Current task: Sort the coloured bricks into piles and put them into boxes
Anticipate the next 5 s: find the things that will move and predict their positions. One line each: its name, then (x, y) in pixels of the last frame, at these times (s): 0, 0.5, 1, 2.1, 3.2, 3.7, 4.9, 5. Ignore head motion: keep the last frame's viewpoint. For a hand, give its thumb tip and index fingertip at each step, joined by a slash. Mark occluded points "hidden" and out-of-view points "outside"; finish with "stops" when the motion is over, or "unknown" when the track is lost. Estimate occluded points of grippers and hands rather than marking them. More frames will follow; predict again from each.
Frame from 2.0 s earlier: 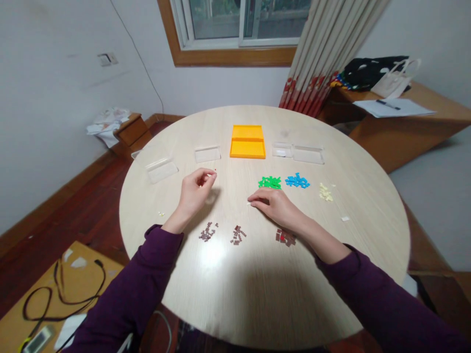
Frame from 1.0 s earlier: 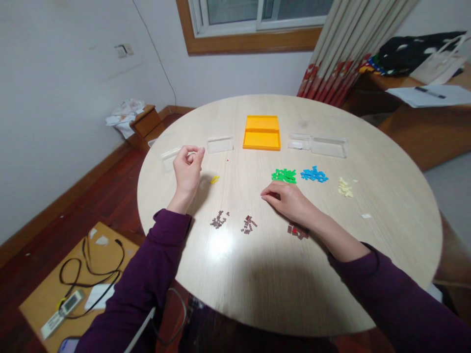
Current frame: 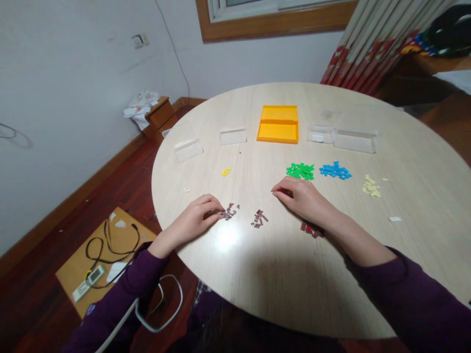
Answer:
left hand: (223, 214)/(226, 214) (224, 218)/(228, 210) (225, 210)/(229, 208) (256, 225)/(254, 215) (232, 216)/(232, 204) (231, 214)/(235, 205) (226, 209)/(228, 203) (227, 210)/(229, 203)
right hand: (274, 192)/(272, 197) (274, 191)/(271, 197) (271, 194)/(270, 200) (274, 211)/(268, 217) (315, 227)/(306, 227) (319, 230)/(308, 226) (319, 233)/(307, 230) (321, 232)/(313, 231)

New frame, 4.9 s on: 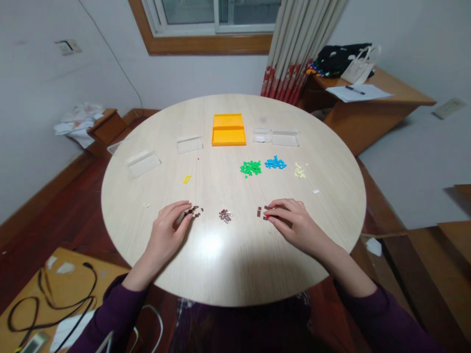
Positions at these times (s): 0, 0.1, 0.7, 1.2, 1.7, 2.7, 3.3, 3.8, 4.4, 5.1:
red flat brick: (267, 217) (267, 215) (238, 191) (216, 174) (216, 174) hidden hidden hidden hidden hidden
left hand: (191, 215)/(192, 208) (192, 216)/(193, 209) (194, 217)/(194, 207) (188, 213)/(189, 207) (182, 212)/(185, 208) (183, 163)/(188, 167) (138, 163)/(135, 175) (181, 196)/(175, 204) (214, 214)/(208, 209) (216, 213)/(214, 207)
right hand: (271, 216)/(263, 216) (272, 215)/(266, 215) (291, 203)/(291, 214) (266, 199)/(265, 205) (259, 205)/(258, 212) (283, 199)/(279, 200) (312, 182)/(311, 196) (302, 186)/(301, 201) (248, 215)/(242, 212) (218, 212)/(208, 217)

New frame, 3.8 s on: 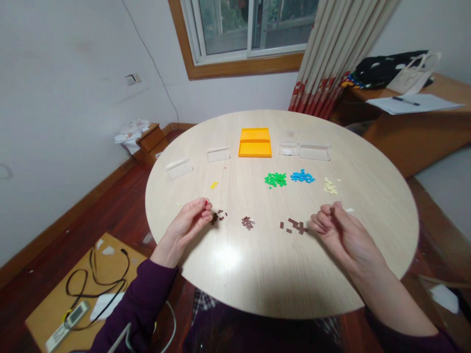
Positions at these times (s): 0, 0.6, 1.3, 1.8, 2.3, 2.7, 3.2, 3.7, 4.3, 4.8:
tiny red brick: (225, 168) (225, 168) (225, 168) (225, 168) (224, 170) (229, 151) hidden hidden hidden hidden
left hand: (210, 199)/(205, 205) (240, 217)/(234, 213) (242, 217)/(239, 212) (229, 203)/(227, 202) (191, 196)/(188, 196) (173, 176)/(170, 179) (209, 173)/(206, 175) (258, 190)/(253, 189) (281, 188)/(283, 190) (243, 214)/(237, 221)
right hand: (331, 201)/(330, 217) (273, 222)/(267, 219) (244, 216)/(234, 220) (227, 192)/(220, 194) (228, 170)/(227, 176) (231, 152)/(229, 157) (246, 164)/(248, 168) (296, 196)/(295, 201) (326, 210)/(324, 212) (313, 240)/(306, 244)

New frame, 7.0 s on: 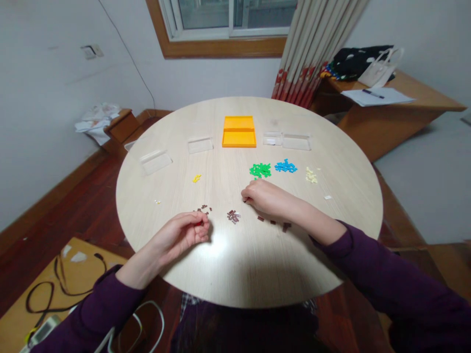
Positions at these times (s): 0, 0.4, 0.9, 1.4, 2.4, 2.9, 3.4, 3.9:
red flat brick: hidden hidden hidden hidden (304, 207) (308, 208) (313, 209) (323, 203)
small bunch of brown bricks: (245, 199) (269, 191) (321, 218) (329, 215) (330, 209) stops
left hand: (206, 220)/(206, 223) (222, 225)/(216, 230) (271, 221)/(277, 221) (313, 187)/(321, 192) (297, 194)/(306, 194) (300, 206)/(303, 208) (306, 206)/(310, 208) (288, 195)/(291, 196)
right hand: (250, 199)/(251, 209) (274, 191)/(271, 198) (320, 217)/(316, 224) (324, 213)/(317, 216) (338, 203)/(330, 199) (326, 196)/(320, 199) (321, 199)/(320, 204) (327, 193)/(318, 193)

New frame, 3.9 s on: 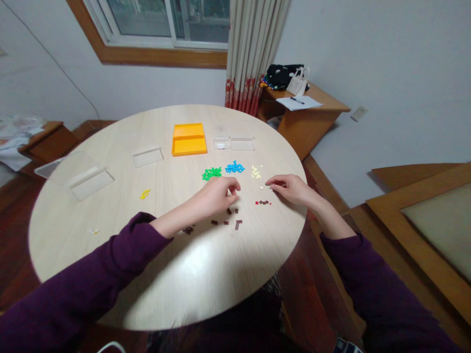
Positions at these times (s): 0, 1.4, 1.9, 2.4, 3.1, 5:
right hand: (270, 186)/(264, 187) (266, 193)/(267, 197) (267, 189)/(267, 191) (208, 226)/(199, 224) (186, 235)/(171, 220) (169, 192)/(161, 200)

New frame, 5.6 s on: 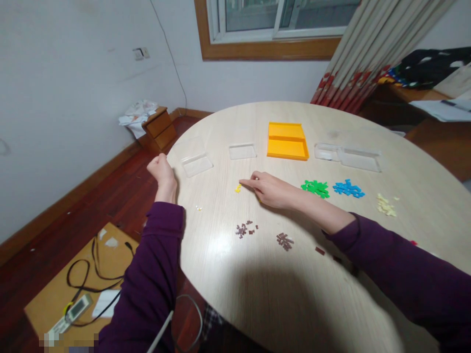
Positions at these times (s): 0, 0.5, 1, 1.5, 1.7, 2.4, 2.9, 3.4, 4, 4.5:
small yellow brick: (240, 184) hidden hidden hidden hidden (260, 200) (260, 200) (260, 200) (260, 200) hidden
left hand: (165, 157)/(162, 163) (166, 158)/(164, 165) (166, 158)/(164, 165) (167, 157)/(165, 165) (166, 157)/(164, 166) (166, 156)/(164, 164) (222, 162)/(211, 176) (226, 162)/(213, 180) (251, 194)/(236, 213) (283, 235)/(273, 248)
right hand: (255, 186)/(238, 184) (256, 189)/(241, 186) (256, 186)/(246, 187) (208, 200)/(210, 205) (206, 204)/(206, 212) (243, 180)/(233, 184) (250, 189)/(240, 191) (250, 191)/(240, 192) (233, 186)/(231, 192) (233, 185)/(222, 190)

